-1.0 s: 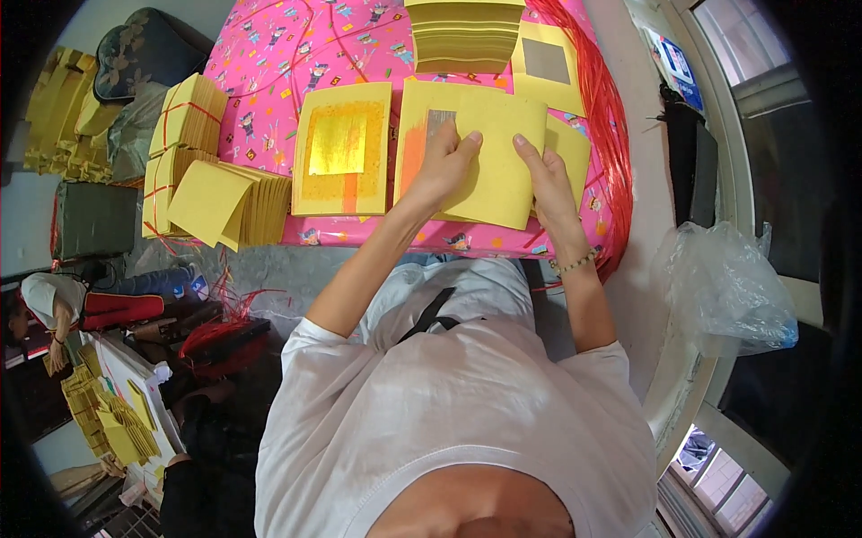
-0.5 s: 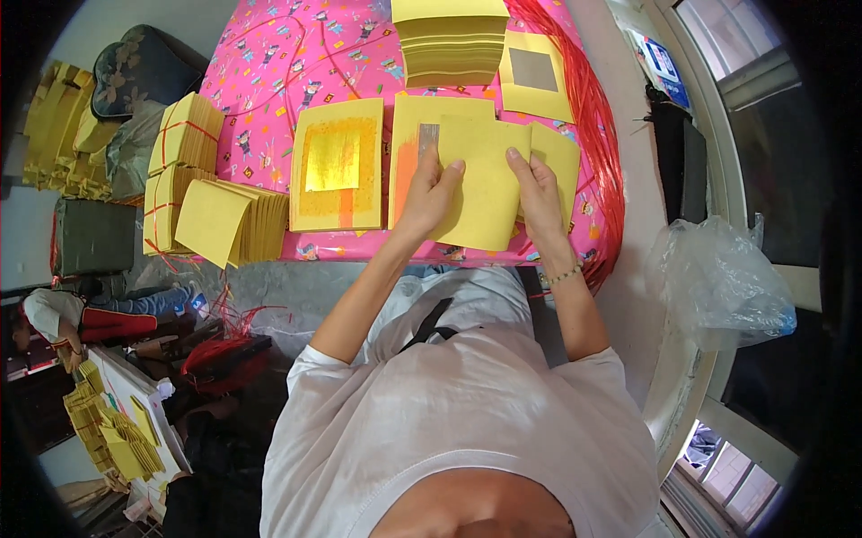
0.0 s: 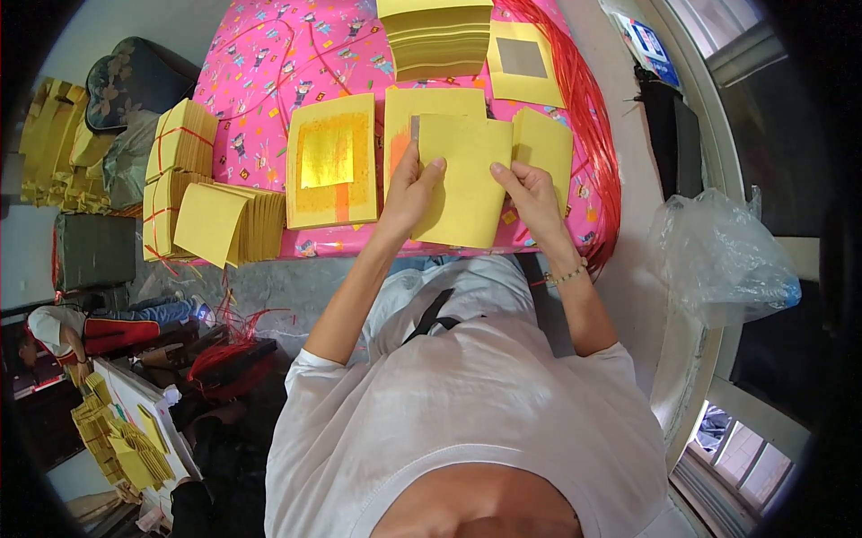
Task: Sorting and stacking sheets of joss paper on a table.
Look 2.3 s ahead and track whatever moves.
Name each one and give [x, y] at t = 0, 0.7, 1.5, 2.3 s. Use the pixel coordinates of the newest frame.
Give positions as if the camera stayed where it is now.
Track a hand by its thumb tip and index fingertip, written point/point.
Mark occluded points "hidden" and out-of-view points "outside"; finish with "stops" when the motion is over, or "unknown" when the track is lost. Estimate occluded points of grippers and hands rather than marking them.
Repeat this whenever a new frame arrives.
folded yellow joss paper: [462, 180] [457, 174] [523, 155] [538, 166]
left hand: [442, 158]/[441, 132] [437, 153]/[434, 131] [504, 135]/[498, 120] [524, 158]/[507, 139]
right hand: [496, 167]/[485, 173] [485, 192]/[476, 191] [550, 184]/[544, 182] [558, 185]/[565, 182]

